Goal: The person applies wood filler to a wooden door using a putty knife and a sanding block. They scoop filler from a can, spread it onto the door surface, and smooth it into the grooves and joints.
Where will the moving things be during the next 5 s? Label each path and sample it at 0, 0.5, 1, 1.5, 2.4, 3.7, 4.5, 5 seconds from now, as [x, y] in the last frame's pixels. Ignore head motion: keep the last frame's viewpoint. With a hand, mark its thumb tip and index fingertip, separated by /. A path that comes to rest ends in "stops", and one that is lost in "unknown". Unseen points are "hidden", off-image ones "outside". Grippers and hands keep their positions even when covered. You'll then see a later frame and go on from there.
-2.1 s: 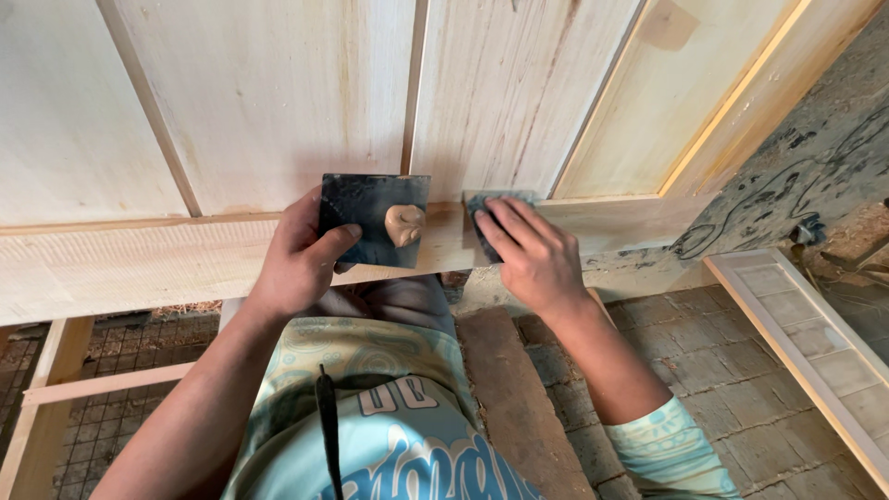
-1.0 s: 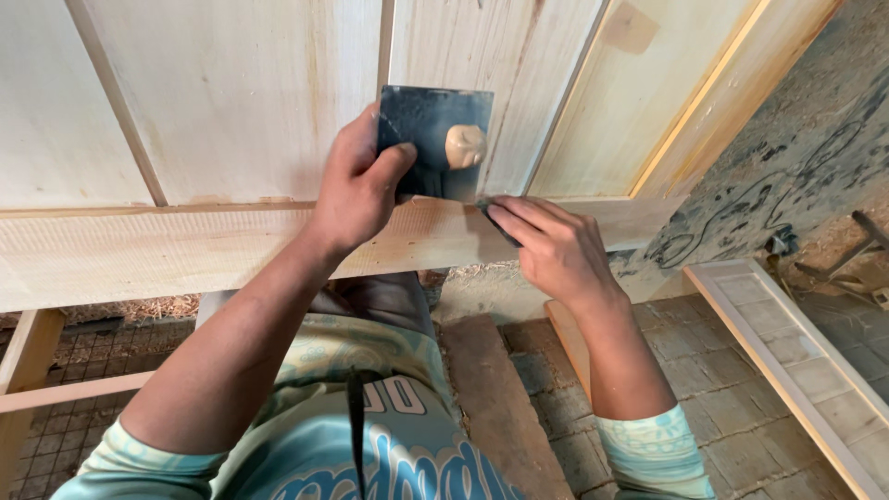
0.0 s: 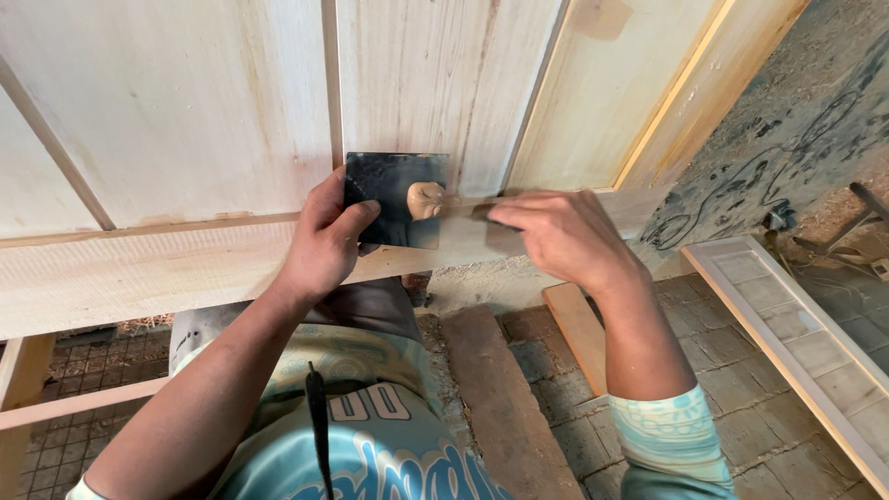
square metal plate with a blob of filler: [394, 200] [333, 204] [351, 268] [389, 324] [399, 340] [472, 286] [407, 318] [465, 243]
small dark metal putty scraper: [492, 212] [444, 229] [490, 277] [444, 377] [398, 226] [618, 212] [508, 205] [598, 208]
left hand: [369, 203]/[383, 185] [307, 217]/[318, 192] [330, 279]/[328, 248] [366, 333]/[365, 316] [390, 361]/[376, 349] [468, 313]/[450, 294] [404, 341]/[386, 324] [453, 265]/[445, 240]
right hand: [530, 211]/[493, 210] [470, 229]/[442, 215] [492, 284]/[489, 259] [444, 377]/[446, 357] [388, 204]/[384, 209] [633, 203]/[603, 201] [532, 225]/[514, 214] [627, 207]/[596, 192]

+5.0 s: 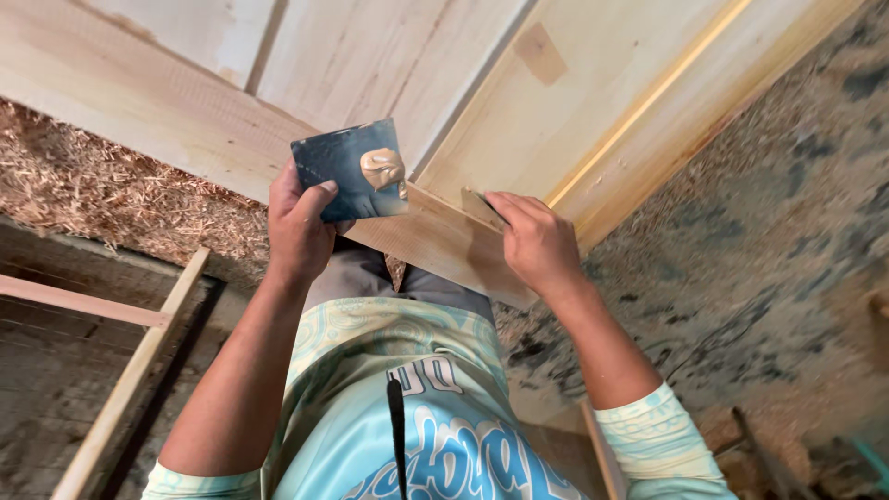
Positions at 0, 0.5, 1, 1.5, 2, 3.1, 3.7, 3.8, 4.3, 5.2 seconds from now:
square metal plate with a blob of filler: [350, 172] [361, 159] [362, 158] [351, 162] [356, 158] [373, 152] [364, 166] [364, 167] [379, 173] [464, 203]
small dark metal putty scraper: [488, 210] [449, 215] [454, 190] [463, 205] [456, 208] [455, 200] [484, 203] [478, 216] [505, 194] [503, 258]
left hand: [327, 187]/[332, 157] [337, 167]/[346, 142] [339, 166]/[349, 146] [331, 168]/[342, 146] [336, 164]/[344, 147] [352, 153]/[366, 131] [341, 165]/[349, 153] [343, 166]/[352, 154] [358, 178]/[367, 169] [443, 203]/[447, 193]
right hand: [512, 221]/[490, 192] [467, 225]/[449, 205] [469, 202]/[453, 181] [474, 201]/[448, 181] [458, 213]/[432, 196] [475, 220]/[455, 192] [503, 216]/[483, 188] [487, 230]/[470, 202] [522, 216]/[505, 187] [500, 266]/[512, 242]

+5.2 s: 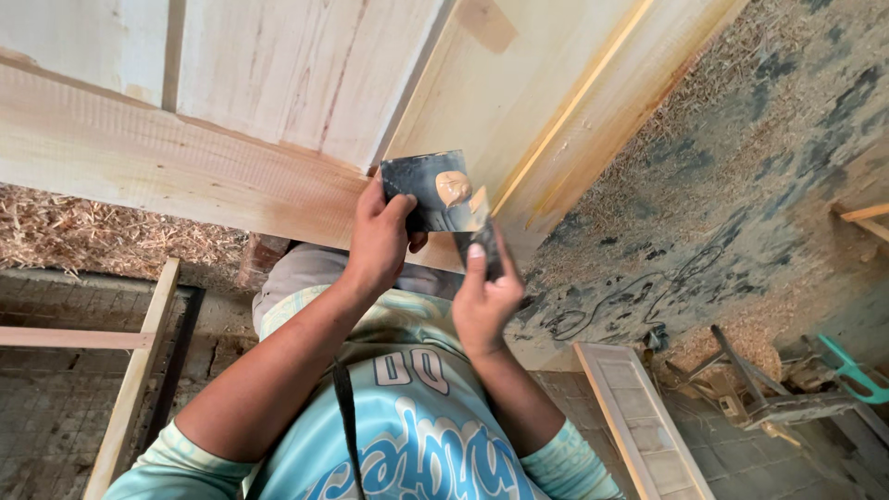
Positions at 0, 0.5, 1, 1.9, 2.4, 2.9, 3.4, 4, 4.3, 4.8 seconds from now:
square metal plate with a blob of filler: [429, 193] [451, 194] [438, 186] [355, 202] [356, 204] [365, 199] [539, 228] [393, 347] [390, 325] [407, 307]
small dark metal putty scraper: [478, 244] [484, 263] [475, 251] [465, 210] [458, 222] [534, 187] [621, 277] [426, 187] [417, 203] [485, 230]
left hand: [407, 197]/[410, 185] [431, 192]/[445, 179] [411, 179]/[425, 157] [325, 200]/[336, 188] [329, 201]/[340, 187] [344, 198]/[352, 186] [517, 246]/[517, 232] [385, 369]/[370, 349] [381, 346]/[367, 327] [400, 328]/[389, 311]
right hand: [476, 253]/[485, 226] [497, 289]/[471, 267] [497, 268]/[470, 255] [478, 222]/[457, 210] [476, 235]/[462, 209] [535, 204]/[530, 182] [617, 290]/[628, 269] [450, 181]/[427, 184] [431, 205]/[421, 200] [507, 230]/[488, 223]

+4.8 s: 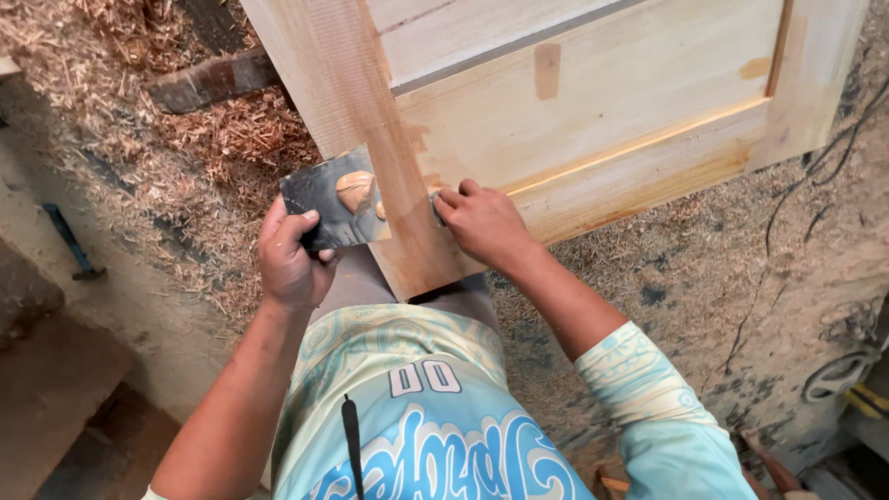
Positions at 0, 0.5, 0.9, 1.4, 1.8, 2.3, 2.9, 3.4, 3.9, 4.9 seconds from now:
square metal plate with a blob of filler: [336, 201] [373, 231] [371, 242] [382, 247] [370, 251] [368, 250] [372, 248] [376, 238] [392, 233] [387, 199]
small dark metal putty scraper: [439, 208] [433, 140] [426, 158] [450, 230] [443, 153] [448, 221] [437, 201] [459, 191] [458, 223] [469, 214]
left hand: [312, 215]/[317, 191] [351, 251]/[348, 225] [353, 264]/[348, 238] [364, 267]/[360, 244] [353, 273]/[347, 246] [350, 267]/[345, 240] [355, 265]/[350, 240] [362, 254]/[359, 235] [379, 240]/[380, 221] [373, 210]/[379, 191]
right hand: [456, 221]/[445, 205] [456, 146]/[438, 140] [443, 169]/[431, 160] [468, 241]/[458, 230] [470, 160]/[438, 152] [468, 217]/[442, 205] [457, 206]/[435, 191] [479, 191]/[451, 189] [482, 218]/[457, 214] [488, 213]/[452, 209]

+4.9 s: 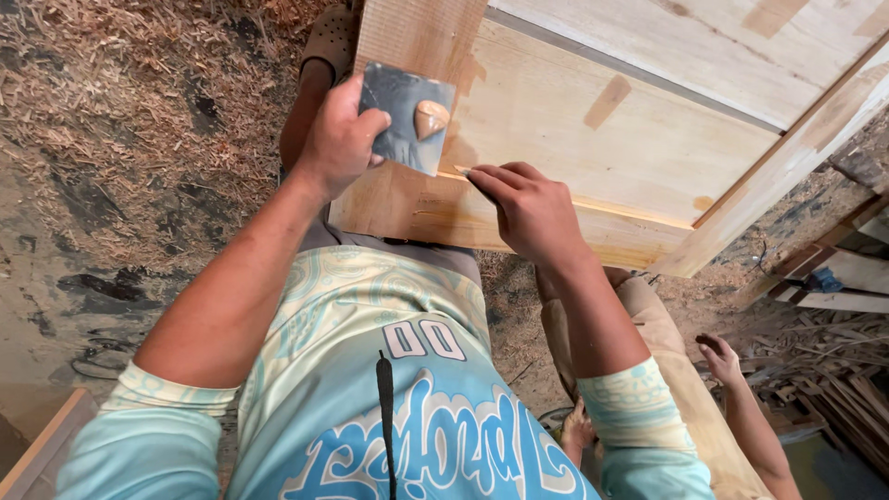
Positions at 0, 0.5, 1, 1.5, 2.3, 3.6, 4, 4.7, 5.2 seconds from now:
square metal plate with a blob of filler: [404, 118] [354, 155] [360, 156] [385, 168] [419, 176] [433, 173] [496, 187] [452, 175] [478, 172]
small dark metal putty scraper: [481, 187] [443, 190] [483, 163] [508, 160] [533, 170] [512, 214] [514, 244] [531, 205] [560, 203]
left hand: [383, 119]/[399, 102] [335, 151]/[345, 133] [342, 156]/[352, 136] [369, 168]/[381, 151] [403, 173]/[415, 154] [414, 170]/[426, 154] [478, 175]/[491, 160] [439, 174]/[446, 157] [463, 174]/[470, 158]
right hand: [498, 198]/[469, 173] [467, 203]/[442, 174] [499, 179]/[480, 152] [525, 170]/[501, 151] [542, 180]/[529, 156] [525, 214]/[500, 193] [540, 258]/[509, 227] [556, 213]/[532, 190] [579, 217]/[558, 190]

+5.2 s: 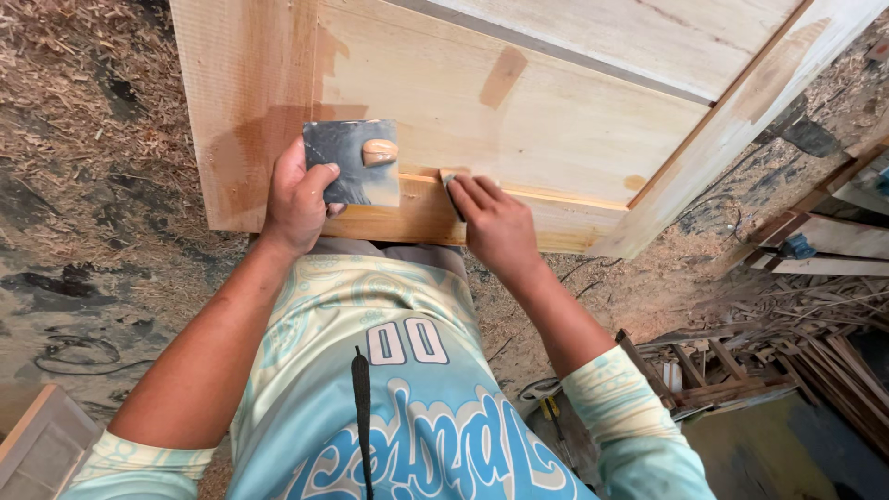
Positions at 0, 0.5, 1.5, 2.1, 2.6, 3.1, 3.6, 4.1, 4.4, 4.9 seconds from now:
square metal plate with a blob of filler: [351, 162] [372, 174] [421, 190] [444, 198] [466, 209] [483, 195] [586, 180] [594, 212] [550, 178] [483, 210]
small dark metal putty scraper: [454, 193] [487, 180] [549, 175] [569, 184] [588, 186] [582, 209] [587, 240] [658, 256] [622, 217] [595, 199]
left hand: [333, 166]/[341, 147] [356, 175]/[365, 155] [408, 191]/[416, 176] [431, 197]/[440, 177] [453, 204]/[462, 185] [474, 187]/[482, 176] [569, 181]/[577, 170] [580, 204]/[590, 198] [532, 180]/[541, 163] [467, 211]/[473, 194]
right hand: [475, 208]/[451, 179] [505, 199]/[484, 173] [556, 184]/[541, 169] [572, 187]/[557, 176] [600, 189]/[580, 178] [590, 205]/[572, 193] [593, 245]/[596, 218] [676, 251]/[643, 247] [641, 221]/[609, 211] [609, 205]/[585, 194]

